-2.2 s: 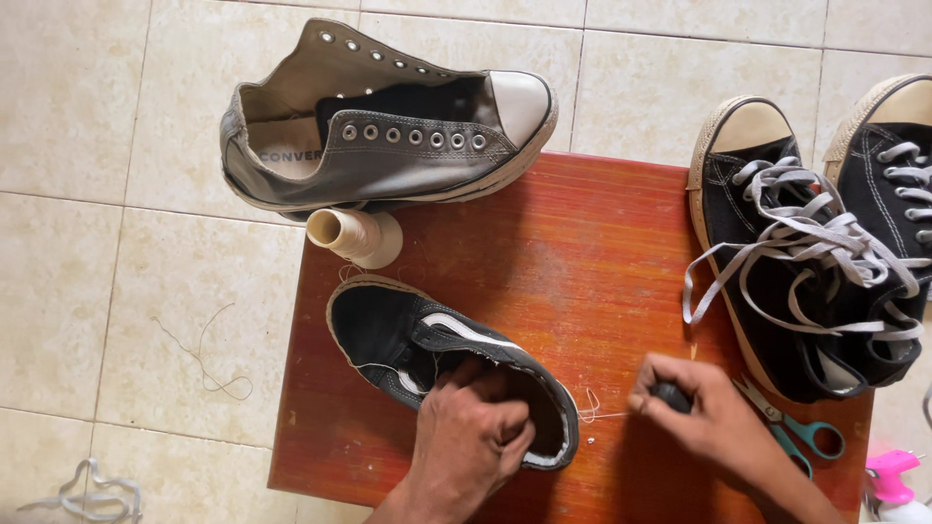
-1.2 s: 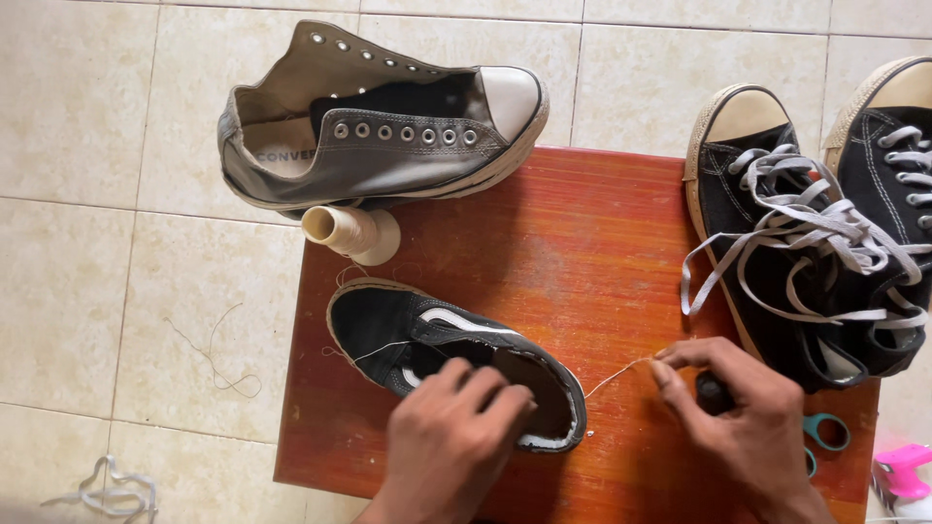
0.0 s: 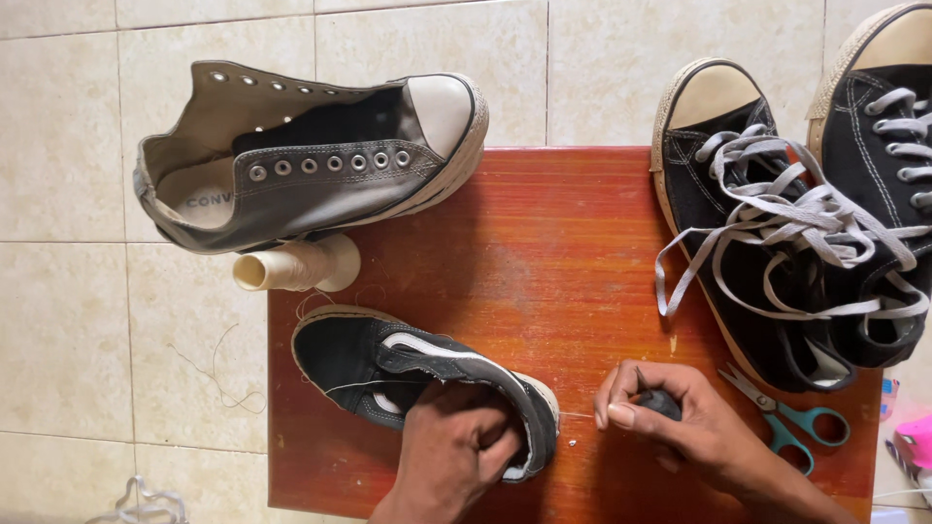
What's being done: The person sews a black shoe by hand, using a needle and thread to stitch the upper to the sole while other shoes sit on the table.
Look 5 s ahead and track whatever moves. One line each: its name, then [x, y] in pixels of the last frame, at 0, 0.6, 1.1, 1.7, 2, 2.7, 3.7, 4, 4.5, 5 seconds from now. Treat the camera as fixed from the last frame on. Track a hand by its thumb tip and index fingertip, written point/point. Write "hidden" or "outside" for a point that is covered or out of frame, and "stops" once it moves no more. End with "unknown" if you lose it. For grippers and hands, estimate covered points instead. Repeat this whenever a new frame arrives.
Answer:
black sneaker with white side stripe: [422, 381] [422, 382] [418, 421] [417, 422] [418, 422] [416, 414] [424, 382] stops
black-handled stitching awl: [655, 403] [649, 404] [630, 429] [619, 449] [619, 449] [608, 446] [604, 416] [598, 413] [590, 419] [585, 417]
strand of white thread: [577, 415] [574, 415] [576, 393] [569, 384] stops
left hand: [507, 422]/[480, 449] [506, 421]/[480, 450] [514, 480]/[504, 461] [505, 478]/[498, 463] [503, 475]/[496, 462] [509, 464]/[494, 458] [529, 426]/[510, 436] [534, 428]/[528, 425] [541, 421]/[526, 421] [547, 413]/[525, 427]
right hand: [611, 410]/[623, 424] [602, 411]/[616, 427] [609, 422]/[572, 384] [587, 451]/[581, 446] [586, 452]/[580, 446] [582, 445]/[572, 439] [582, 420]/[590, 420] [569, 421]/[586, 417] [569, 428]/[580, 422] [568, 423]/[570, 420]

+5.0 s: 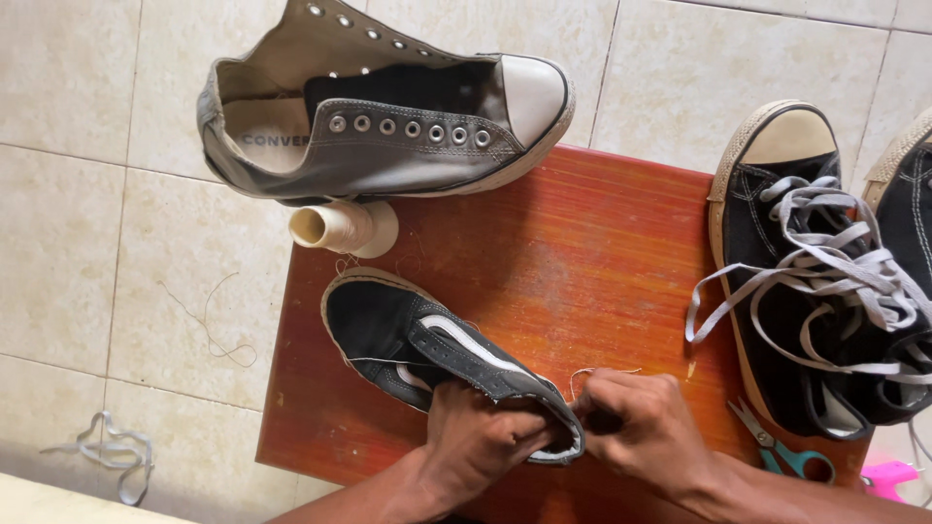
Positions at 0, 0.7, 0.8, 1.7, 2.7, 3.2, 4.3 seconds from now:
black sneaker with white side stripe: [446, 361] [437, 367] [433, 369] [514, 334] [475, 309] [474, 312] [469, 315]
black-handled stitching awl: [600, 422] [595, 428] [594, 429] [634, 457] [617, 415] [622, 416] [612, 415]
strand of white thread: [575, 376] [581, 376] [578, 375] [618, 361] [597, 352] [594, 355] [587, 353]
left hand: [568, 414]/[543, 423] [492, 457]/[506, 459] [507, 488]/[488, 488] [575, 448]/[574, 433] [546, 394]/[531, 390] [536, 402]/[525, 393] [525, 400]/[530, 393]
right hand: [581, 425]/[586, 423] [584, 438]/[590, 434] [581, 432]/[589, 426] [607, 448]/[612, 444] [591, 411]/[592, 404] [585, 415]/[588, 407] [589, 403]/[605, 402]

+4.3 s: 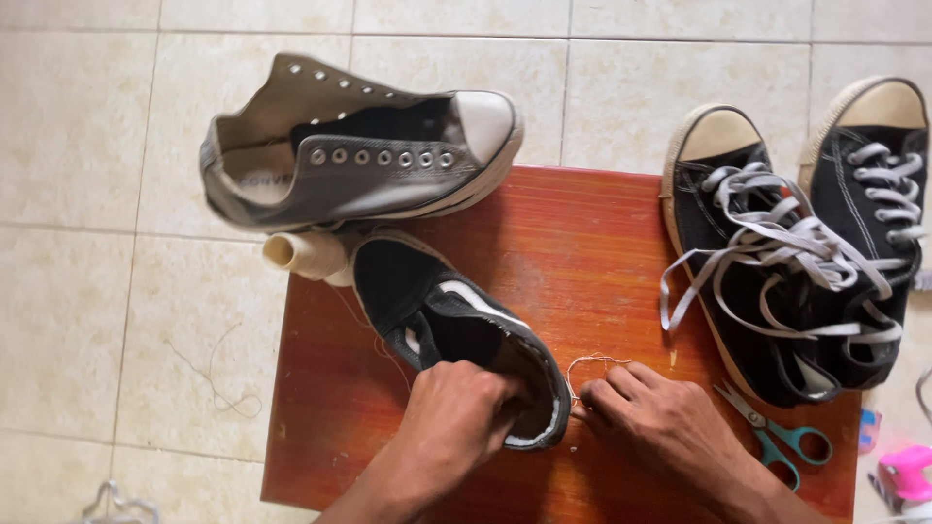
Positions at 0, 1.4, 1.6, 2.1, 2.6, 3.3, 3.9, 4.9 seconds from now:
black sneaker with white side stripe: [457, 332] [457, 335] [457, 334] [458, 332] [461, 333] [459, 336] [462, 333] [452, 352]
black-handled stitching awl: [603, 413] [648, 417] [640, 419] [630, 415] [653, 427] [663, 402] [656, 410] [655, 430]
left hand: [518, 408]/[524, 402] [523, 401]/[493, 409] [526, 401]/[495, 408] [529, 400]/[498, 404] [521, 402]/[509, 394] [533, 394]/[509, 399] [526, 399]/[509, 398] [520, 417]/[509, 420]
right hand: [580, 404]/[595, 401] [606, 413]/[614, 392] [598, 411]/[599, 387] [591, 403]/[589, 392] [616, 418]/[625, 424] [624, 387]/[612, 396] [614, 401]/[584, 404] [602, 437]/[582, 359]

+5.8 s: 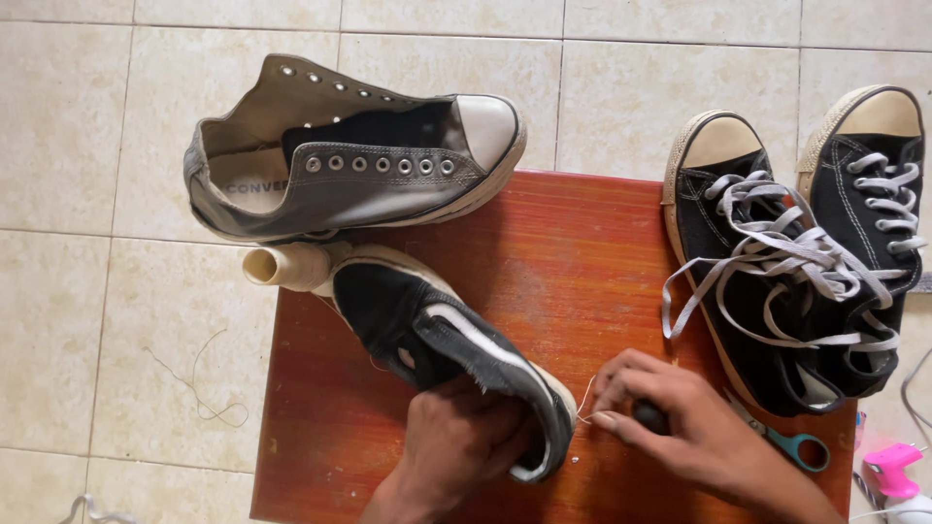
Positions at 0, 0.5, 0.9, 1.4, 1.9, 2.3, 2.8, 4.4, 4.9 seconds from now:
black-handled stitching awl: [650, 415] [677, 403] [670, 413] [677, 409] [698, 405] [633, 420] [685, 415] [645, 424] [639, 437]
strand of white thread: [585, 399] [594, 399] [597, 404] [598, 407] [613, 400] [586, 401] [605, 404] [597, 378] [598, 380]
left hand: [538, 419]/[512, 428] [524, 410]/[497, 430] [486, 403]/[492, 422] [441, 350]/[410, 393] [528, 390]/[535, 394] [522, 389]/[524, 385] [527, 417]/[508, 428] unknown
right hand: [594, 418]/[601, 428] [632, 395]/[644, 417] [616, 408]/[624, 425] [630, 401]/[629, 420] [651, 384]/[659, 392] [593, 412]/[591, 396] [647, 405]/[656, 424] [621, 424]/[592, 387] [602, 441]/[588, 421]

